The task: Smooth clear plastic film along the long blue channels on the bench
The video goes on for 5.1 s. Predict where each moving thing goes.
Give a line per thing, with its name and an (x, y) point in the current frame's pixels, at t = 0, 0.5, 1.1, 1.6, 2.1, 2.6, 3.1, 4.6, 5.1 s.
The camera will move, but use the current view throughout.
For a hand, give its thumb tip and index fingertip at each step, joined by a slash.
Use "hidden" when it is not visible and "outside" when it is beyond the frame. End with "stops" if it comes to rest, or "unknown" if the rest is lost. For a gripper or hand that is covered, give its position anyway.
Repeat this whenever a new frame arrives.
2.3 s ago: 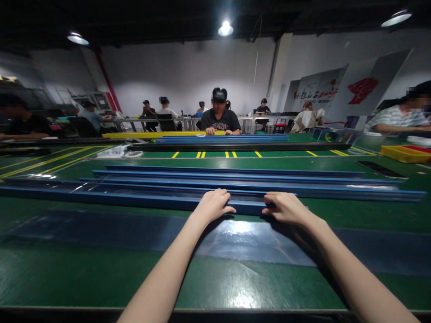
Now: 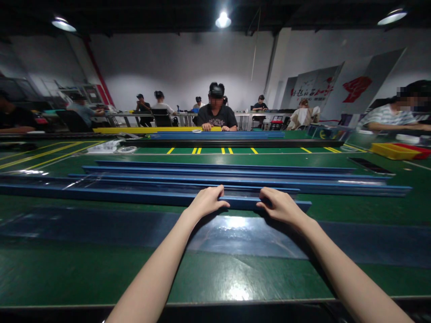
long blue channel lined with clear film: (121, 190) (121, 190) (122, 189) (122, 189) (122, 190) (122, 190) (121, 189) (123, 190) (144, 191)
right hand: (259, 203)/(261, 203) (255, 205)/(258, 202) (251, 202)/(255, 203) (252, 202)/(256, 203) (252, 203)/(256, 204) (251, 203)/(256, 204) (252, 202)/(256, 203) (252, 202)/(256, 203) (271, 203)/(277, 205)

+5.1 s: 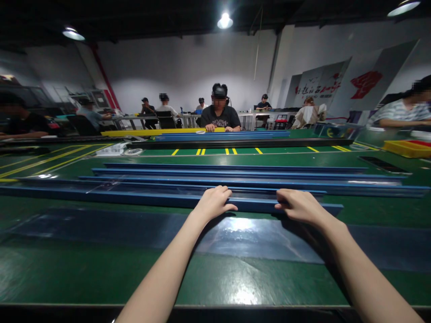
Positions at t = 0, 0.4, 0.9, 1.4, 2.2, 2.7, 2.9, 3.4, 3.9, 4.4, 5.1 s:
long blue channel lined with clear film: (151, 193) (156, 194) (157, 195) (168, 195) stops
right hand: (278, 204)/(284, 206) (275, 206)/(284, 205) (259, 205)/(264, 204) (270, 204)/(277, 205) (268, 205)/(273, 206) (268, 205)/(273, 206) (268, 205)/(273, 206) (268, 205)/(272, 206) (270, 204)/(276, 204) (269, 204)/(277, 204) (257, 205)/(262, 202)

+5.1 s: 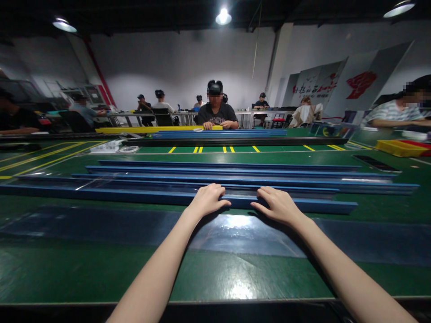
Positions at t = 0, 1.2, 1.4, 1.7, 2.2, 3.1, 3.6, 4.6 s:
long blue channel lined with clear film: (167, 192) (189, 193) (188, 193) (188, 193) (201, 193) stops
right hand: (254, 203)/(258, 199) (270, 200)/(276, 202) (259, 202)/(264, 200) (255, 200)/(262, 201) (269, 199)/(277, 202) stops

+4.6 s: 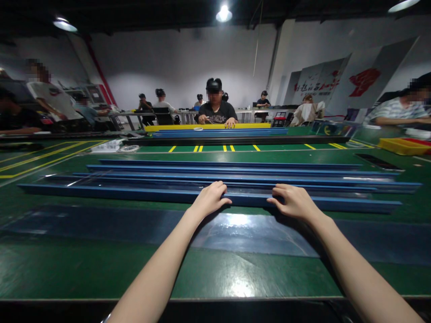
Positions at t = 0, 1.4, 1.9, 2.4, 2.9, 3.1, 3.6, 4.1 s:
long blue channel lined with clear film: (202, 192) (201, 192) (200, 192) (213, 192) (224, 193) (223, 193) (224, 193) (231, 194)
right hand: (269, 199)/(275, 200) (264, 199)/(271, 199) (249, 198)/(254, 199) (259, 196)/(263, 199) (271, 197)/(276, 200) (268, 198)/(271, 197) (250, 200)/(255, 199) (253, 197)/(261, 201)

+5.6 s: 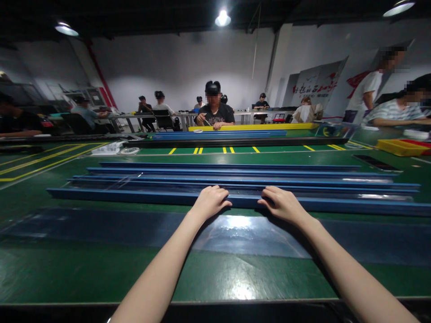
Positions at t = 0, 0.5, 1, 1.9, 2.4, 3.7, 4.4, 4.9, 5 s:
long blue channel lined with clear film: (238, 196) (237, 196) (237, 196) (238, 196) (239, 196) (240, 196) (253, 196) stops
right hand: (260, 200)/(264, 202) (260, 200)/(265, 201) (261, 201)/(263, 200) (258, 202)/(256, 197) (258, 201)/(262, 201) (260, 198)/(263, 201) (277, 198)/(280, 199) (255, 200)/(259, 200) (255, 198)/(260, 200)

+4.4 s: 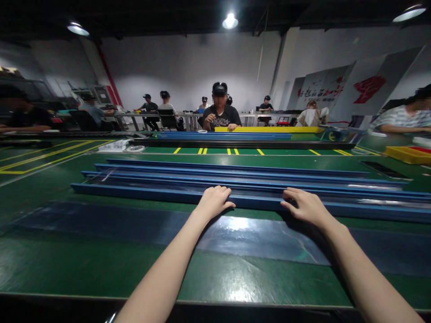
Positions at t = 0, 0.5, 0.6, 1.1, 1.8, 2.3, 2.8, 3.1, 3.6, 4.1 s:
long blue channel lined with clear film: (258, 198) (258, 198) (257, 198) (265, 199) stops
right hand: (282, 202)/(285, 203) (261, 202)/(265, 202) (260, 201)/(265, 203) (270, 200)/(278, 204) stops

